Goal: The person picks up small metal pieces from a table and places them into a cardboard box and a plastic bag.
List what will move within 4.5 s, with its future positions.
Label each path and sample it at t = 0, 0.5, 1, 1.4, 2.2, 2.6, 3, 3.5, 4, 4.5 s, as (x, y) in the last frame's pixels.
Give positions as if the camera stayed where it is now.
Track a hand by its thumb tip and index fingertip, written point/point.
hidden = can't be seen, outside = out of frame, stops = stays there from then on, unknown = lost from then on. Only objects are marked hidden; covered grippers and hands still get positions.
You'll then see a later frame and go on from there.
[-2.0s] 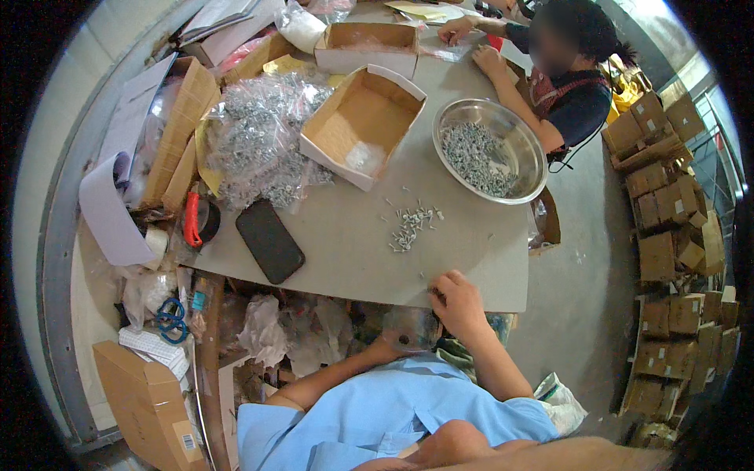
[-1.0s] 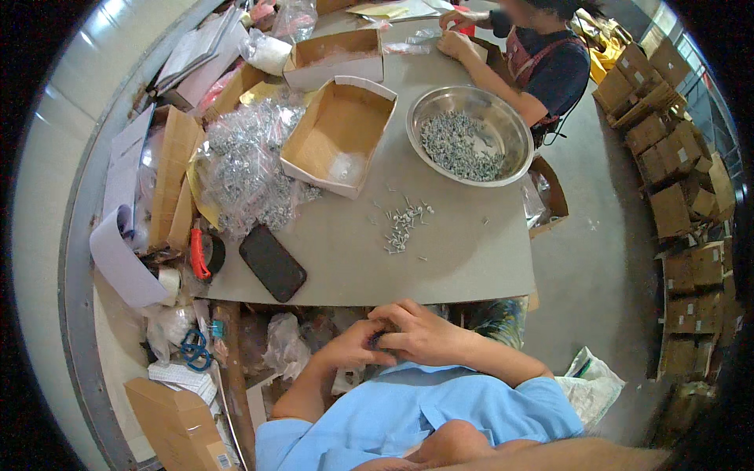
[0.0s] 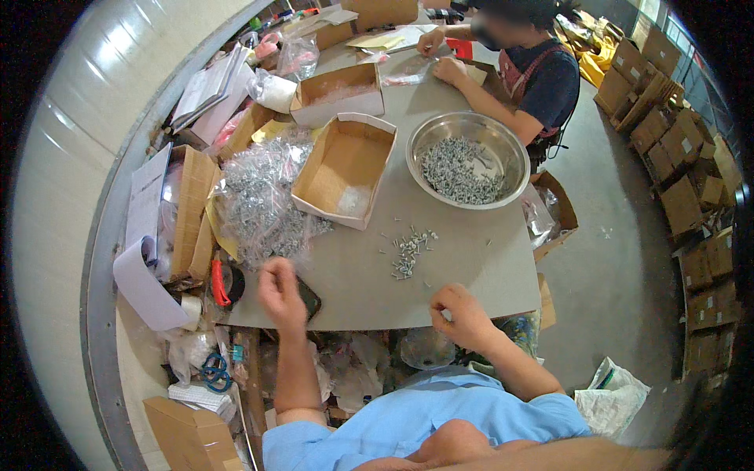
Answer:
small clear plastic bag: hidden hidden (341, 192) (345, 217) (388, 361) (399, 369) hidden hidden hidden hidden
left hand: (286, 264)/(288, 265) (360, 202)/(358, 194) (335, 180)/(334, 176) (339, 219)/(337, 211) (391, 358)/(387, 358) (403, 367)/(401, 365) (442, 374)/(438, 356) (450, 371)/(445, 350) stops
right hand: (434, 314)/(437, 308) (441, 301)/(444, 295) (439, 304)/(442, 297) (444, 289)/(432, 270) (442, 298)/(435, 269) (426, 289)/(425, 277) (432, 317)/(432, 306) (415, 300)/(415, 289) (395, 279)/(399, 265) (406, 284)/(411, 277)

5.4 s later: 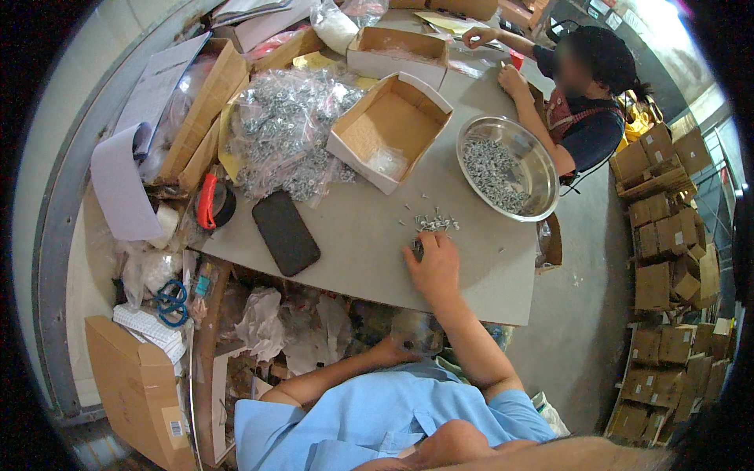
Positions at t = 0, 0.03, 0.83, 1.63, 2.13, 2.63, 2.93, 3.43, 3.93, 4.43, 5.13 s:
small clear plastic bag: hidden hidden hidden hidden hidden (379, 331) (407, 323) (391, 293) hidden hidden hidden
small clear plastic bag: hidden hidden hidden hidden hidden hidden hidden hidden hidden (381, 150) (372, 303)
left hand: (420, 361)/(416, 346) (420, 361)/(416, 346) (420, 360)/(414, 345) (418, 356)/(414, 344) (413, 357)/(411, 345) (390, 356)/(405, 317) (399, 312)/(400, 306) (374, 274)/(370, 274) (386, 164)/(391, 154) (388, 140)/(383, 134) (374, 289)/(373, 289)
right hand: (410, 249)/(421, 238) (410, 250)/(420, 239) (430, 240)/(440, 229) (430, 312)/(435, 304) (432, 295)/(431, 273) (395, 346)/(391, 336) (416, 320)/(419, 311) (429, 308)/(432, 303) (444, 287)/(449, 285) (447, 287)/(450, 285) (435, 269)/(429, 244)

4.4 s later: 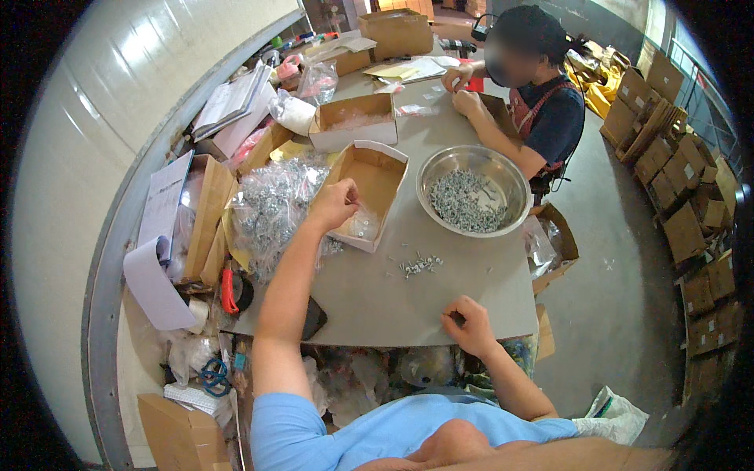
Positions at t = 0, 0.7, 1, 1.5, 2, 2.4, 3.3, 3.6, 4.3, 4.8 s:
small clear plastic bag: (358, 215) (378, 348) (384, 375) hidden hidden hidden hidden hidden hidden hidden
left hand: (360, 205)/(355, 202) (376, 335)/(376, 336) (386, 371)/(383, 372) (410, 390)/(406, 383) (448, 392)/(444, 374) (450, 392)/(445, 380) (451, 393)/(450, 373) (451, 391)/(450, 373) (453, 391)/(447, 381) (452, 391)/(447, 378)
right hand: (446, 318)/(449, 316) (434, 305)/(421, 284) (452, 323)/(447, 296) (452, 309)/(447, 294) (437, 336)/(435, 326) (422, 313)/(424, 302) (419, 324)/(417, 316) (409, 316)/(407, 309) (427, 292)/(424, 285) (414, 270)/(406, 260)

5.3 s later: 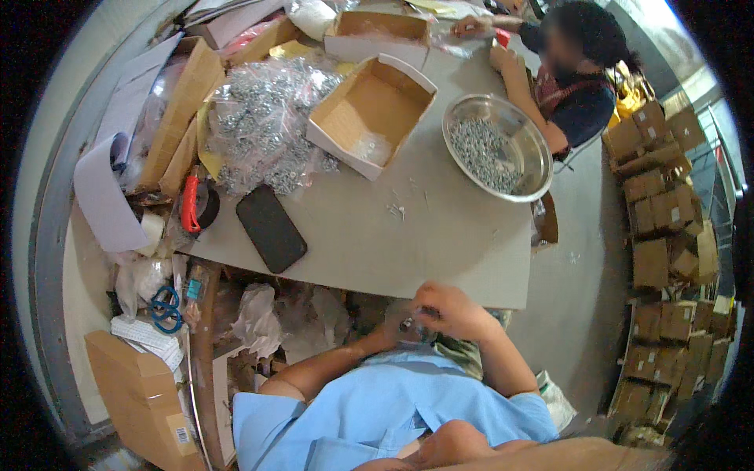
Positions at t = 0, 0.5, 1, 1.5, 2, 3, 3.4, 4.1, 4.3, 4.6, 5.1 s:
small clear plastic bag: hidden hidden (371, 305) (393, 314) (267, 127) hidden hidden hidden hidden hidden hidden
small clear plastic bag: hidden hidden hidden hidden hidden (369, 139) (373, 139) (376, 136) (368, 140) (364, 189) (370, 325)
handful of small metal screws: hidden hidden hidden hidden hidden (494, 153) (469, 183) (411, 217) (418, 219) stops
left hand: (419, 337)/(421, 320) (389, 348)/(385, 334) (372, 318)/(372, 293) (387, 304)/(384, 301) (288, 125)/(284, 129) (367, 127)/(362, 118) (372, 126)/(365, 123) (370, 124)/(366, 119) (367, 129)/(366, 124) (361, 179)/(353, 181) (368, 330)/(370, 325)
right hand: (421, 313)/(417, 305) (409, 317)/(408, 307) (385, 320)/(386, 311) (400, 312)/(403, 301) (460, 248)/(463, 237) (499, 134)/(494, 140) (462, 168)/(458, 173) (398, 246)/(396, 223) (341, 296)/(330, 266) (366, 294)/(369, 254) (420, 267)/(430, 238)

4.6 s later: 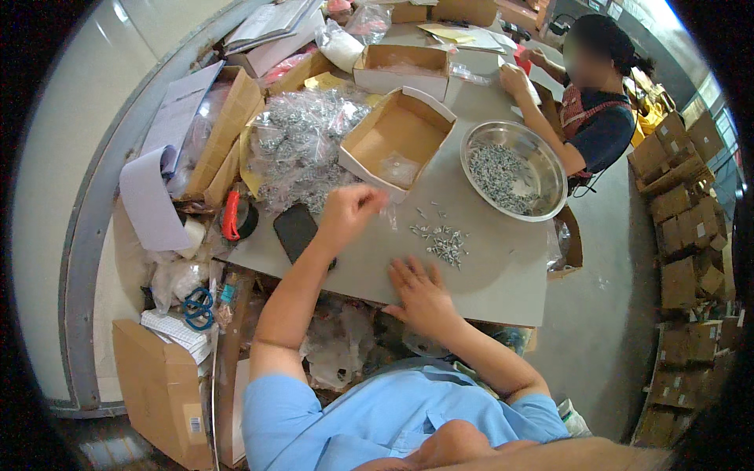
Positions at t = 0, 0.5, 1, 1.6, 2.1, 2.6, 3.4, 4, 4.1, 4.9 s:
small clear plastic bag: (389, 211) (390, 336) hidden hidden hidden hidden hidden hidden hidden hidden
left hand: (386, 201)/(379, 203) (386, 340)/(389, 336) (425, 368)/(424, 354) (437, 363)/(432, 349) (440, 363)/(436, 350) stops
right hand: (389, 308)/(393, 271) (441, 285)/(450, 258) (449, 299)/(457, 275) (436, 282)/(443, 274) (449, 302)/(453, 294) (426, 270)/(430, 259) (434, 265)/(435, 252) (436, 307)/(434, 301) (428, 294)/(427, 286) (455, 259)/(461, 248)

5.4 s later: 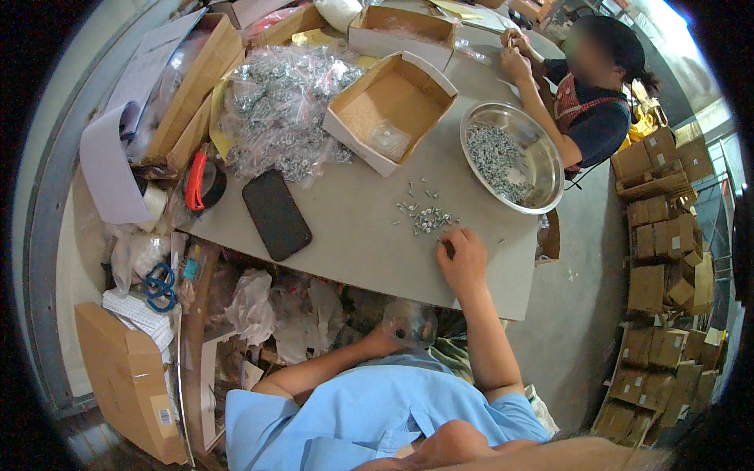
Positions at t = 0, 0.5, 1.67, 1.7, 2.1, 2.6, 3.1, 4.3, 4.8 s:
small clear plastic bag: hidden hidden hidden hidden (368, 306) (399, 307) (364, 257) hidden hidden
small clear plastic bag: hidden hidden hidden hidden hidden hidden hidden (403, 153) (361, 325)
left hand: (414, 347)/(404, 336) (414, 346)/(404, 336) (385, 347)/(387, 332) (376, 348)/(382, 332) (375, 326)/(383, 292) (394, 298)/(394, 294) (353, 237)/(351, 239) (398, 154)/(396, 146) (365, 323)/(362, 318)
right hand: (441, 248)/(446, 239) (432, 266)/(435, 241) (413, 302)/(414, 296) (409, 306)/(409, 300) (382, 325)/(378, 313) (407, 311)/(412, 298) (416, 305)/(417, 294) (461, 241)/(465, 221) (441, 282)/(445, 255)

